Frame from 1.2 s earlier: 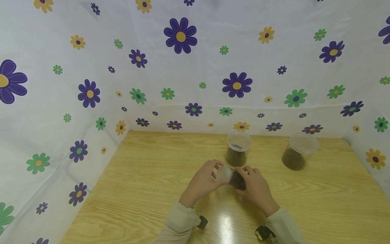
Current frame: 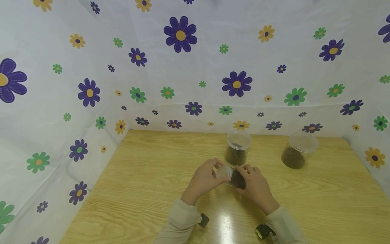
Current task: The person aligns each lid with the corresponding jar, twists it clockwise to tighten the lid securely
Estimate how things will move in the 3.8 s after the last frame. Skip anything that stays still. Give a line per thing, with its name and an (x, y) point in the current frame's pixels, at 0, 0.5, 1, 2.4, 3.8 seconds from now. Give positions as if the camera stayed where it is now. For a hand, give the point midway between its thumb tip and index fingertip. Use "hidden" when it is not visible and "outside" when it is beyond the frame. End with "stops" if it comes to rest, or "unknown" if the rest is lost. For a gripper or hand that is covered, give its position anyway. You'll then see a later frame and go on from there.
small clear jar with dark contents: (235, 178) (236, 178) (238, 177) (236, 177) (203, 168)
small clear round lid: (224, 174) (224, 173) (228, 173) (236, 169) (202, 158)
left hand: (219, 169) (221, 168) (222, 166) (225, 172) (197, 161)

